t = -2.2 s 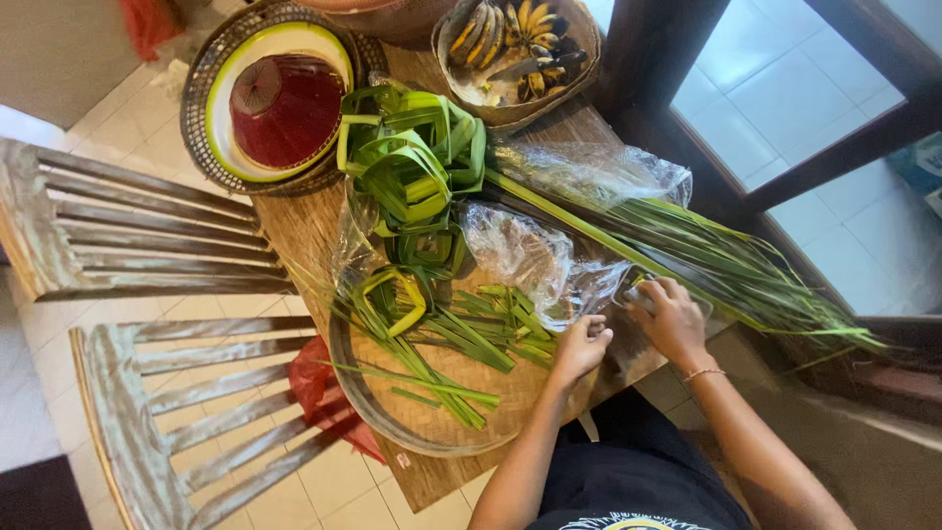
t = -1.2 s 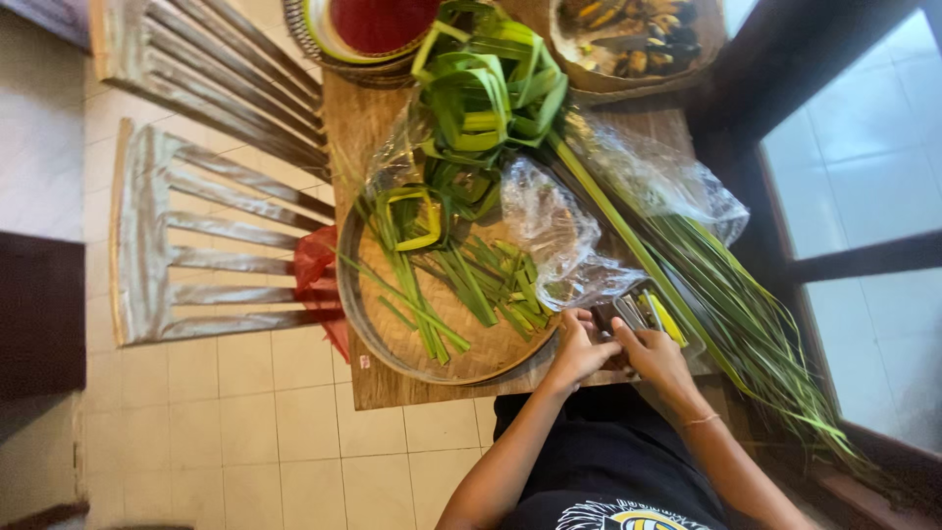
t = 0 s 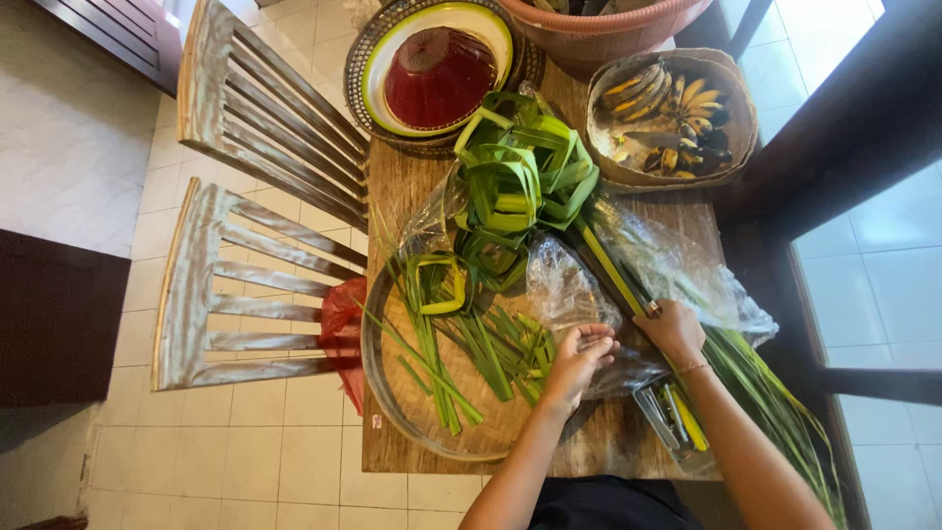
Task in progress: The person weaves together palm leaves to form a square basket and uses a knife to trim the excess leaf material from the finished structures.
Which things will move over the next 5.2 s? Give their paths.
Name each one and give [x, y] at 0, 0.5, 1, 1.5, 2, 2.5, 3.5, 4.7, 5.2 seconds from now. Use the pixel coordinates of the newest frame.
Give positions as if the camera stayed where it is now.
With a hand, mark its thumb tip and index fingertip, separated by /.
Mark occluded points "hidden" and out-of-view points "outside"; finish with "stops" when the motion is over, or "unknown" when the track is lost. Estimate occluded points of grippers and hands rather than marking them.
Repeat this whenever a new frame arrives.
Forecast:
small black-bladed knife: [648, 306] [693, 318] [700, 277] [710, 320] [676, 330] [548, 345] [392, 366] [447, 376] [426, 374]
bunch of long green palm leaves: [618, 280] [638, 316] [671, 363] [636, 389] [549, 398] [402, 443] [253, 460] [313, 395] [322, 422]
left hand: [606, 341]/[603, 332] [571, 245]/[604, 245] [656, 312]/[680, 306] [624, 326]/[629, 317] [556, 361]/[552, 353] [432, 416]/[428, 407] [324, 445]/[297, 405] [372, 375]/[384, 365] [380, 391]/[395, 406]
right hand: [633, 318]/[652, 315] [664, 366]/[676, 368] [669, 303]/[674, 304] [665, 320]/[671, 318] [616, 347]/[607, 348] [485, 377]/[482, 387] [343, 389]/[348, 390] [448, 372]/[437, 358] [454, 397]/[450, 375]

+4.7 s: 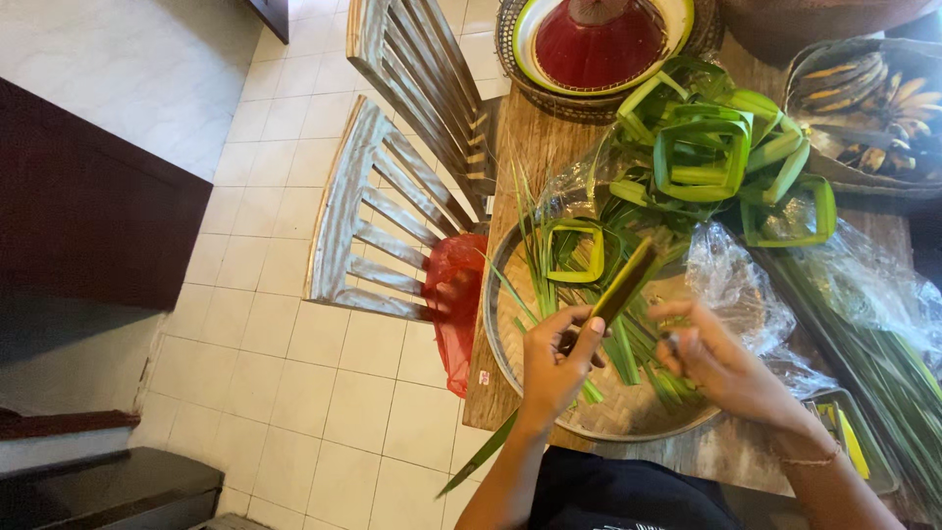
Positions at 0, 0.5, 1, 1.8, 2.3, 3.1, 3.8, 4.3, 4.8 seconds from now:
small black-bladed knife: [670, 339] [616, 336] [659, 338] [632, 342] [623, 326] [611, 306] [589, 318] [558, 289] [545, 314]
bunch of long green palm leaves: [592, 324] [605, 354] [527, 429] [627, 369] [609, 362] [554, 352] [512, 319] [517, 327] [483, 327]
left hand: [600, 321]/[605, 315] [600, 341]/[611, 360] [626, 342]/[633, 349] [637, 354]/[645, 381] [599, 354]/[599, 377] [554, 361]/[554, 377] [514, 330]/[517, 317] [513, 338]/[517, 354] [477, 336]/[491, 347]
right hand: [680, 334]/[651, 319] [656, 365]/[642, 342] [687, 353]/[655, 334] [655, 369]/[663, 350] [630, 345]/[640, 340] [591, 329]/[596, 337] [573, 339]/[582, 339] [532, 309]/[544, 322] [522, 316]/[533, 314]

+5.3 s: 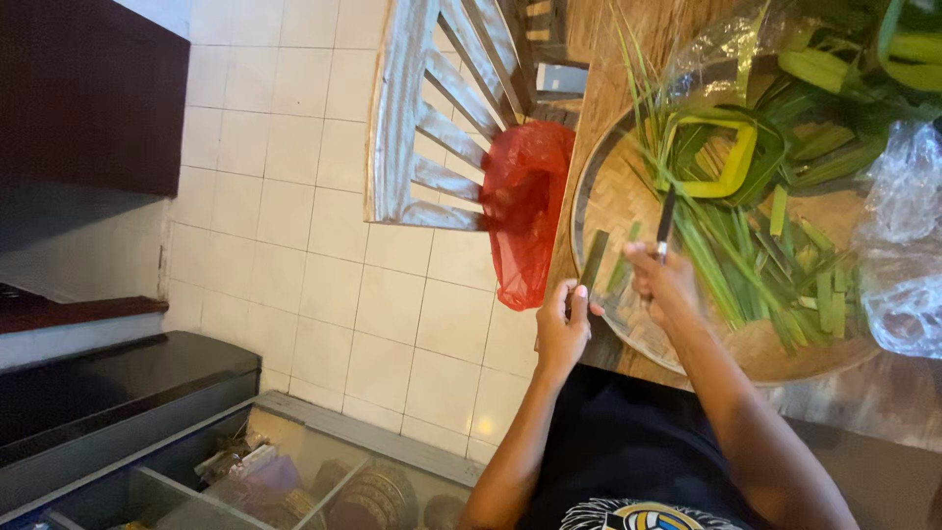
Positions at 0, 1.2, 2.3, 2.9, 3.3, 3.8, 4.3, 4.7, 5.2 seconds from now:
small black-bladed knife: [664, 228] [716, 243] [658, 310] [668, 320] [693, 296] [684, 301] [654, 269] [703, 220] [711, 216]
bunch of long green palm leaves: [589, 272] [635, 283] [648, 295] [675, 302] [686, 289] [678, 296] [654, 289] [660, 278] [664, 286]
left hand: [584, 288]/[585, 282] [633, 300]/[630, 297] [637, 313]/[638, 310] [644, 323]/[651, 334] [685, 328]/[661, 304] [663, 321]/[682, 342] [651, 290]/[664, 316] [667, 296]/[671, 326] [659, 312]/[667, 315]
right hand: [627, 254]/[627, 253] [666, 243]/[667, 247] [682, 327]/[652, 305] [696, 344]/[673, 313] [707, 318]/[685, 288] [726, 320]/[694, 290] [682, 306]/[693, 299] [704, 253]/[719, 257] [678, 241]/[690, 258]

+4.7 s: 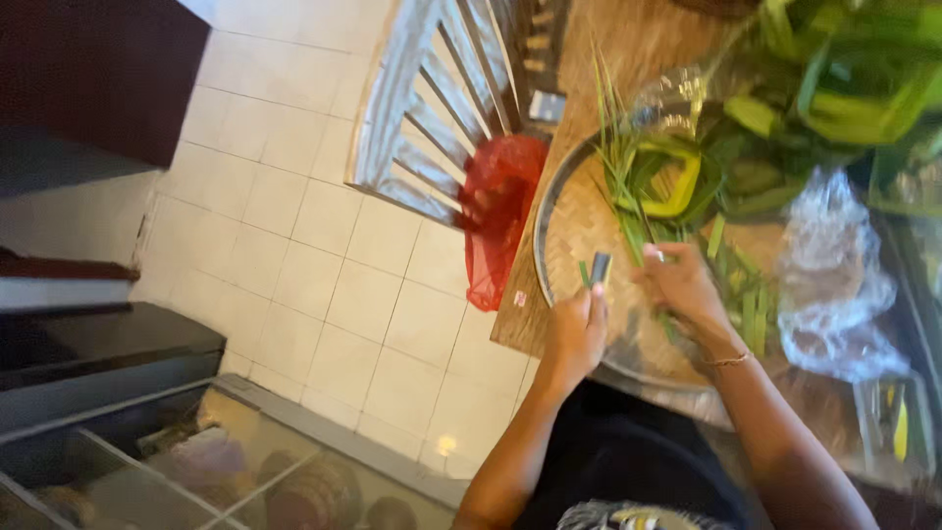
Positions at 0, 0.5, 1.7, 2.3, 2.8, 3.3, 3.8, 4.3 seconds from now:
small black-bladed knife: [646, 236] [651, 231] [592, 282] [619, 253] [640, 230] [621, 251] [594, 303] [585, 282]
bunch of long green palm leaves: [598, 277] [605, 290] [581, 330] [588, 280] [600, 296] [578, 297] [601, 287] [581, 294]
left hand: [601, 292]/[604, 322] [598, 311]/[606, 316] [559, 290]/[602, 314] [590, 293]/[590, 308] [595, 316]/[599, 318] [571, 315]/[571, 307] [586, 308]/[594, 305] [583, 292]/[596, 313]
right hand: [645, 265]/[658, 271] [622, 250]/[631, 267] [631, 305]/[603, 286] [664, 262]/[677, 254] [613, 253]/[621, 266] [604, 263]/[628, 284] [623, 308]/[600, 300] [608, 309]/[604, 286]

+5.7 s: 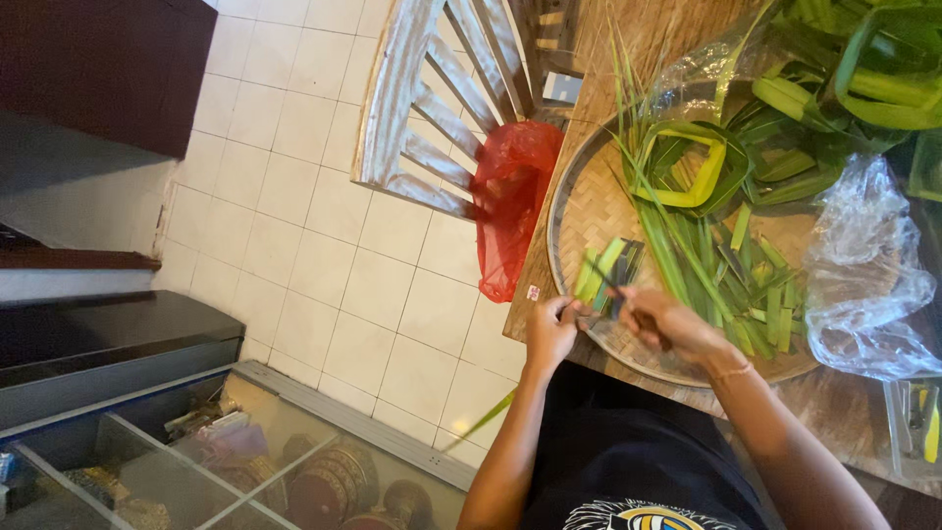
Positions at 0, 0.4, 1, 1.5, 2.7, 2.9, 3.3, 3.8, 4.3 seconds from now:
small black-bladed knife: [606, 280] [596, 290] [609, 275] [646, 235] [572, 290] [602, 292] [687, 298] [798, 305] [690, 288]
bunch of long green palm leaves: [586, 287] [595, 302] [593, 290] [601, 300] [557, 331] [532, 377] [582, 272] [740, 210] [740, 210]
left hand: [574, 304]/[577, 305] [593, 297]/[603, 300] [601, 293]/[602, 288] [600, 312]/[606, 318] [577, 323]/[572, 319] [596, 329]/[595, 327] [664, 331]/[664, 325] [724, 325]/[746, 315] [612, 298]/[616, 274]
right hand: [628, 289]/[621, 316] [618, 302]/[597, 291] [622, 285]/[632, 279] [623, 252]/[635, 270] [593, 316]/[585, 294] [605, 307]/[603, 284] [722, 332]/[697, 334] [777, 320]/[759, 325] [674, 290]/[672, 286]

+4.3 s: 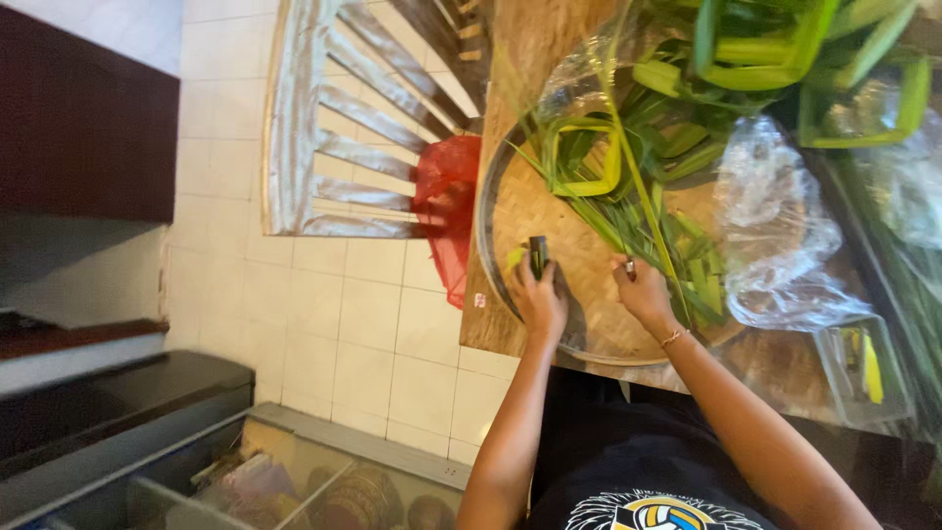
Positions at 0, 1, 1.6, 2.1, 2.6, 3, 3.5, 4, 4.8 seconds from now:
small black-bladed knife: [629, 262] outside outside outside outside hidden hidden hidden outside
square woven palm-leaf frame: [861, 100] [861, 100] [861, 100] [861, 100] [861, 100] [831, 117] [795, 38] [770, 80] [770, 80]
stack of short cut leaf strips: [531, 259] [526, 286] stops
bunch of long dark palm leaves: [876, 265] outside outside outside outside outside outside outside outside
left hand: [555, 287]/[554, 263] [828, 187]/[832, 199] [859, 267]/[871, 268] [849, 281]/[871, 281] [926, 271]/outside [841, 185]/[861, 160] [759, 69]/[764, 62] [894, 190]/[912, 182] [890, 224]/[853, 237]
right hand: [612, 268]/[613, 263] [925, 292]/[931, 289] [918, 251]/[916, 247] [921, 244]/[919, 236] outside outside [880, 273]/[897, 245] outside/[937, 220] outside

